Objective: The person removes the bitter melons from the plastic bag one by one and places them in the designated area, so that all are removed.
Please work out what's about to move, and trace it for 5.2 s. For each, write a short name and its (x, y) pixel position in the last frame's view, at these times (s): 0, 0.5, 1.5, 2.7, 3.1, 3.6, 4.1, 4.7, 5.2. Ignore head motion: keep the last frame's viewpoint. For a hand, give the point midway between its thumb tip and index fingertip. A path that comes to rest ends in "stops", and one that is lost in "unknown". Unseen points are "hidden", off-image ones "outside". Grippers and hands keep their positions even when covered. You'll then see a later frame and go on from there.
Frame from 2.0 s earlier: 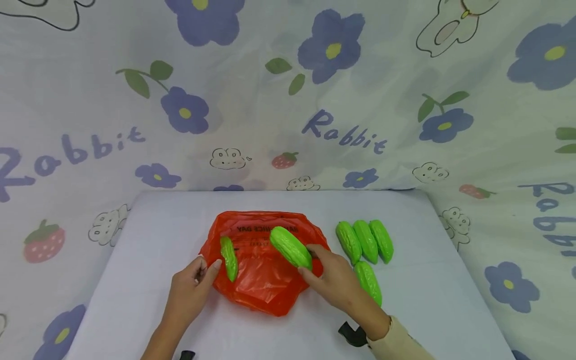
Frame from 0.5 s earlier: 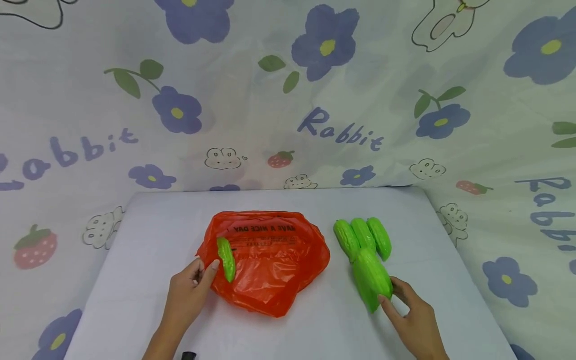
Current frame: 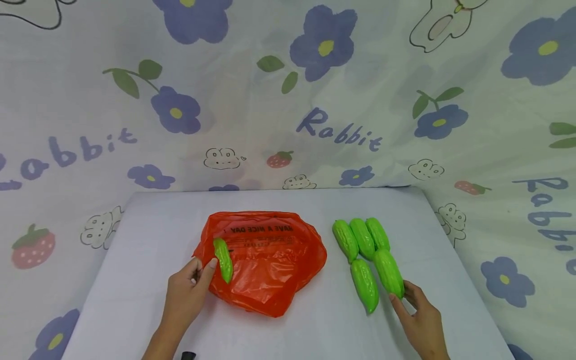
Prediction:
green bitter melon: (389, 273) (386, 278) (381, 278) stops
right hand: (389, 290) (389, 294) (385, 294) (386, 269) (357, 253) (298, 247) (252, 242) (227, 249) (219, 266)

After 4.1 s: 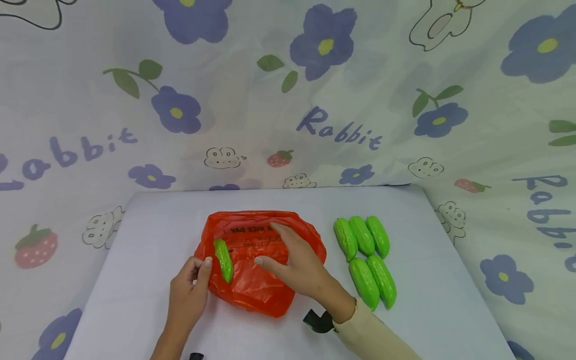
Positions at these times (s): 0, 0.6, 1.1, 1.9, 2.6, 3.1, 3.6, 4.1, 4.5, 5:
green bitter melon: (223, 260) (223, 260) (223, 260) (223, 257) (225, 258) (232, 261) (241, 261) (253, 260) (263, 256) (273, 254)
right hand: (252, 241) (228, 248) (220, 265) (220, 277) (223, 277) (227, 277) (240, 275) (252, 272) (263, 266) (273, 262)

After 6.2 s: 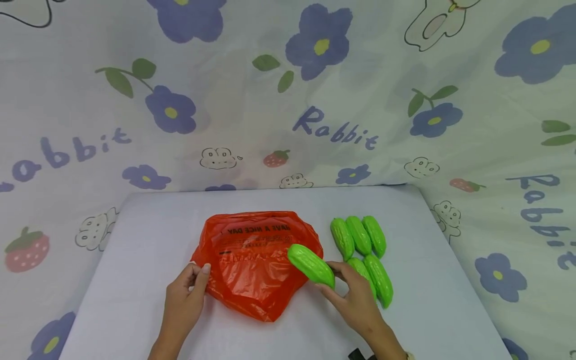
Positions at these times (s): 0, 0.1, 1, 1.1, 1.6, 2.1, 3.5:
green bitter melon: (311, 265) (316, 265) (357, 266) (363, 267) (390, 269) (399, 272) (394, 276)
right hand: (311, 279) (316, 278) (359, 281) (364, 281) (391, 283) (401, 287) (398, 291)

